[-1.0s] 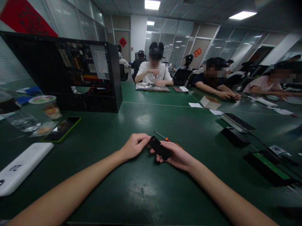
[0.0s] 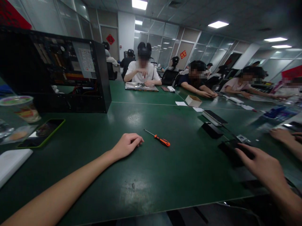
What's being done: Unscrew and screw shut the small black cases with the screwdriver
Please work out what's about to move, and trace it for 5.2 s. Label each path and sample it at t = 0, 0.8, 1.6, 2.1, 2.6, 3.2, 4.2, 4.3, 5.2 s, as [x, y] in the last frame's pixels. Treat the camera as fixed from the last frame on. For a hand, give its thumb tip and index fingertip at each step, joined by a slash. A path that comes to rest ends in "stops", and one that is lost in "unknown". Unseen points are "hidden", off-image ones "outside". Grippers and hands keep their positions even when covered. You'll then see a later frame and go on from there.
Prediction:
flat black case lid: [242, 151] [233, 151] [232, 151] [240, 151] [241, 154] [242, 153] [244, 154] [244, 154] [229, 145]
right hand: [236, 150]/[237, 145] [231, 150]/[229, 145] [229, 152]/[227, 144] [232, 151]/[247, 151] [241, 159]/[253, 161] [242, 159]/[254, 159] unknown

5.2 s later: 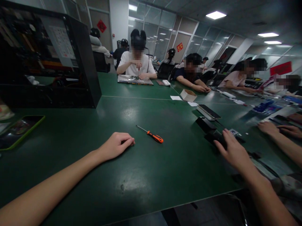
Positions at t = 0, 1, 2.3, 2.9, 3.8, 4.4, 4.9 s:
small black plastic case: [206, 124] [195, 121] [130, 136] stops
orange and black screwdriver: [152, 135] [152, 135] [141, 135] [143, 128] [154, 128] [130, 119] [139, 119]
left hand: [134, 140]/[134, 146] [134, 140]/[134, 147] [131, 135]/[128, 125] [135, 143]/[131, 126] [135, 147]/[133, 127] stops
right hand: [214, 142]/[217, 132] [194, 123]/[197, 121] [139, 137]/[137, 137] [143, 128]/[144, 127] [158, 123]/[161, 113] [129, 122]/[124, 118] [138, 117]/[136, 116]

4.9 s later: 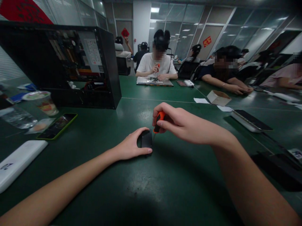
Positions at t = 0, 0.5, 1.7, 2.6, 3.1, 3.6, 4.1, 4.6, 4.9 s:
right hand: [157, 123]/[155, 121] [157, 130]/[146, 126] [158, 132]/[148, 120] [151, 121]/[153, 117] [152, 120]/[154, 117] [152, 120]/[154, 116] [154, 116]/[157, 114] [155, 114]/[160, 115] [155, 114]/[161, 115]

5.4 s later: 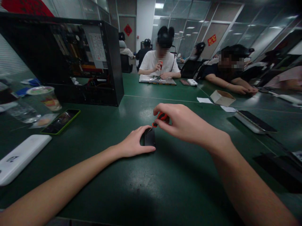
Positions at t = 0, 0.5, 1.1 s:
right hand: [157, 122]/[155, 118] [158, 125]/[150, 124] [154, 124]/[151, 123]

